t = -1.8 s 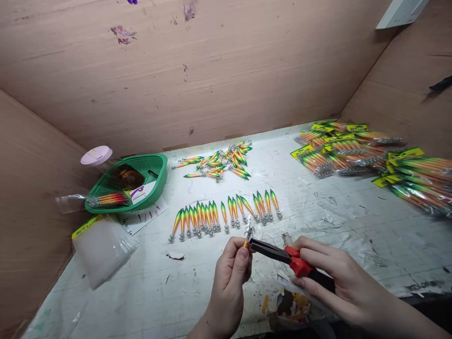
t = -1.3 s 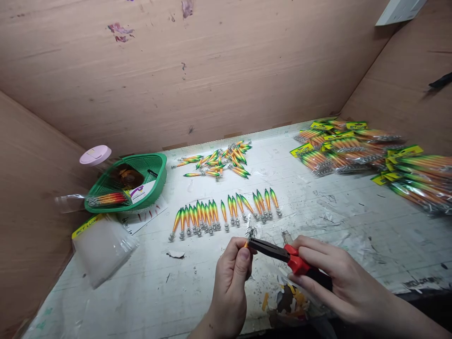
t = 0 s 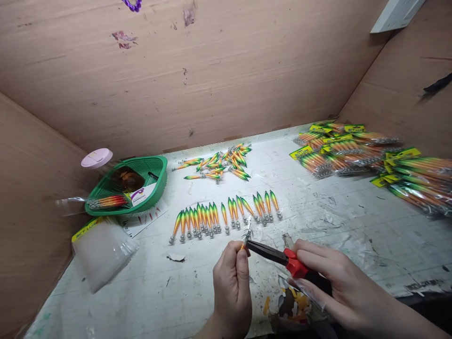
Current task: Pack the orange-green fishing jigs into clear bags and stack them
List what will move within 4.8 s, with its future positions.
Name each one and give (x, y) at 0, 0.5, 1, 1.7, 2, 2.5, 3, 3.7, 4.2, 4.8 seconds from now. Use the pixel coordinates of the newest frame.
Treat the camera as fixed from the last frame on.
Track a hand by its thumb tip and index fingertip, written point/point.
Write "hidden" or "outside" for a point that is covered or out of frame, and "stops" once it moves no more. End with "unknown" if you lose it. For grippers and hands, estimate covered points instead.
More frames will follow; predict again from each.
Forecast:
red and black pliers: (292, 263) (293, 262) (292, 262) (291, 259) (291, 257) (291, 255) (291, 255) (308, 252) (306, 260) (299, 262)
orange-green fishing jig: (244, 247) (244, 247) (245, 246) (277, 205) stops
pair of orange-green fishing jigs: (239, 173) (239, 173) (239, 173) (239, 173) (239, 173) (242, 170) (242, 181) (255, 212) (260, 233) (246, 237)
left hand: (241, 249)/(251, 260) (240, 251)/(251, 260) (243, 250)/(252, 265) (278, 200)/(282, 204) (273, 194)/(278, 193) (246, 185)/(246, 178) (242, 179)/(235, 174) (262, 215)/(266, 222) (262, 233)/(267, 244) (254, 239)/(253, 233)
right hand: (296, 276)/(298, 284) (294, 273)/(299, 284) (296, 276)/(301, 285) (297, 267)/(292, 261) (300, 264)/(292, 258) (298, 263)/(291, 257) (297, 263)/(291, 257) (307, 263)/(307, 269) (304, 271)/(310, 282) (297, 273)/(300, 282)

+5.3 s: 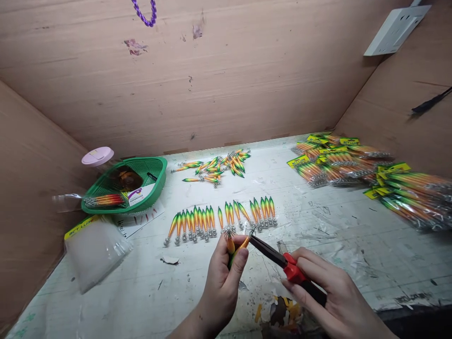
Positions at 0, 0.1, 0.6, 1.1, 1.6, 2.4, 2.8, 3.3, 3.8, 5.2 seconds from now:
red and black pliers: (290, 268) (290, 268) (290, 267) (287, 255) (291, 256) (280, 269) (321, 254) (369, 224) hidden hidden
pair of orange-green fishing jigs: (237, 247) (236, 247) (237, 247) (231, 238) (238, 234) (278, 209) stops
orange-green fishing jig: hidden hidden hidden hidden hidden hidden hidden hidden (198, 172) (228, 237)
left hand: (244, 249)/(247, 243) (243, 251)/(245, 244) (245, 251)/(245, 245) (237, 237)/(242, 239) (243, 235)/(247, 237) (269, 200)/(284, 210) (260, 197)/(270, 197) (213, 180)/(211, 178) (206, 168)/(204, 166) (236, 236)/(224, 237)
right hand: (289, 278)/(295, 293) (289, 278)/(298, 295) (286, 276)/(299, 291) (289, 268)/(294, 279) (289, 265)/(292, 273) (290, 275)/(283, 273) (319, 259)/(322, 260) (356, 228)/(364, 235) unknown

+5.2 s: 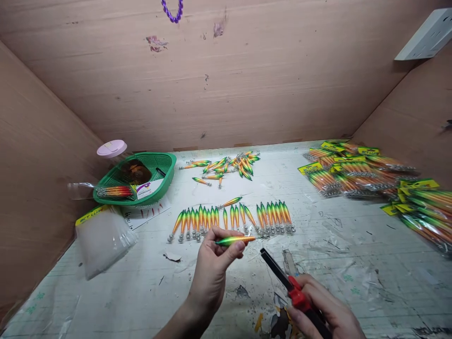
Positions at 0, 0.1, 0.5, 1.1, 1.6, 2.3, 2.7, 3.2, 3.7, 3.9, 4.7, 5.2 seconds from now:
red and black pliers: hidden hidden (289, 288) (291, 289) (288, 289) (285, 286) (288, 277) (286, 275) (284, 275) stops
orange-green fishing jig: (235, 241) (243, 252) (241, 254) (244, 255) (244, 255) (242, 254) (238, 251) (242, 252) (239, 252) stops
left hand: (244, 241)/(230, 241) (250, 253)/(236, 251) (245, 258)/(254, 245) (244, 260)/(256, 250) (243, 264)/(253, 247) (240, 264)/(248, 250) (237, 248)/(247, 257) (239, 255)/(250, 259) (235, 258)/(248, 253) (236, 259)/(247, 254) stops

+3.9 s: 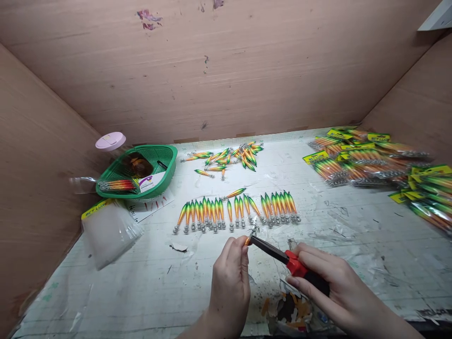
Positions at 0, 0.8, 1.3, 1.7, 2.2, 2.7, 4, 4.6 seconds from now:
red and black pliers: (292, 263) (290, 263) (289, 263) (291, 266) (291, 265) (307, 265) (302, 265) (335, 249)
orange-green fishing jig: (246, 242) (246, 244) (246, 245) (248, 245) (246, 246) (223, 208) hidden hidden
orange-green fishing jig: (236, 193) (236, 193) (236, 193) (236, 193) (236, 193) (236, 193) (247, 222) (169, 207)
left hand: (243, 249)/(254, 244) (243, 251)/(255, 245) (242, 252)/(253, 246) (245, 253)/(257, 248) (244, 255)/(255, 252) (225, 207)/(231, 214) (254, 222)/(245, 211) (182, 205)/(174, 201)
right hand: (290, 273)/(301, 287) (288, 273)/(298, 285) (287, 273)/(298, 286) (289, 274)/(302, 290) (289, 275)/(300, 287) (302, 274)/(305, 276) (300, 279)/(305, 290) (326, 259)/(327, 257)

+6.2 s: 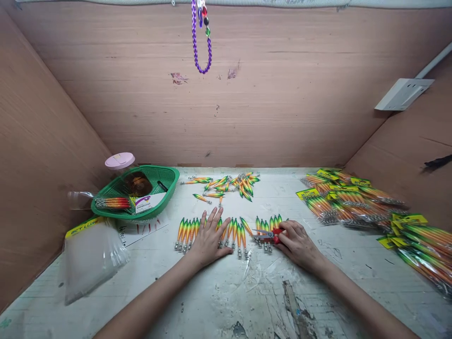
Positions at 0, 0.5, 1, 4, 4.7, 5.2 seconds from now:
red and black pliers: (275, 236) (285, 258) (279, 244) (273, 265) (250, 262) (249, 262)
row of orange-green fishing jigs: (235, 232) (243, 229) (241, 225) (230, 222) stops
orange-green fishing jig: hidden hidden hidden (217, 201) (215, 254) (214, 258)
left hand: (232, 251)/(230, 220) (251, 258)/(249, 223) (249, 261)/(249, 231) (221, 201)/(219, 198) (224, 253)/(224, 243) (221, 253)/(225, 248)
right hand: (279, 241)/(279, 242) (291, 262)/(289, 262) (284, 250)/(284, 251) (278, 273)/(277, 267) (248, 268)/(257, 276) (248, 270)/(254, 279)

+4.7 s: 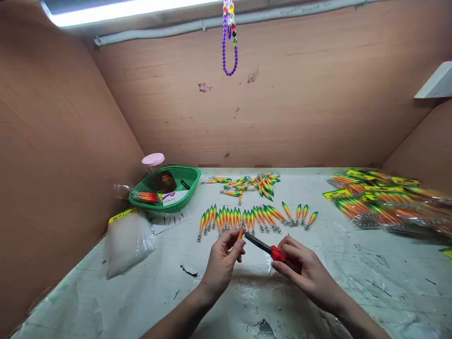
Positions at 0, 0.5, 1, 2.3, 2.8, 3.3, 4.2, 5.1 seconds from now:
red and black pliers: (275, 253) (273, 255) (274, 257) (291, 245) (302, 231) (288, 255) (287, 268) (291, 248)
orange-green fishing jig: (239, 237) (239, 240) (241, 242) (209, 252) (215, 246) stops
orange-green fishing jig: hidden hidden hidden hidden (235, 189) (247, 239) (238, 245) (224, 249)
left hand: (247, 240)/(246, 234) (244, 243)/(247, 239) (244, 246)/(247, 246) (208, 251)/(215, 258) (242, 187)/(241, 184) (247, 231)/(246, 228) (243, 237)/(237, 232) (244, 191)/(240, 189)
right hand: (273, 258)/(283, 269) (273, 261)/(279, 273) (274, 263)/(284, 277) (294, 252)/(306, 266) (304, 235)/(311, 250) (289, 261)/(309, 273) (289, 273)/(307, 283) (294, 250)/(310, 263)

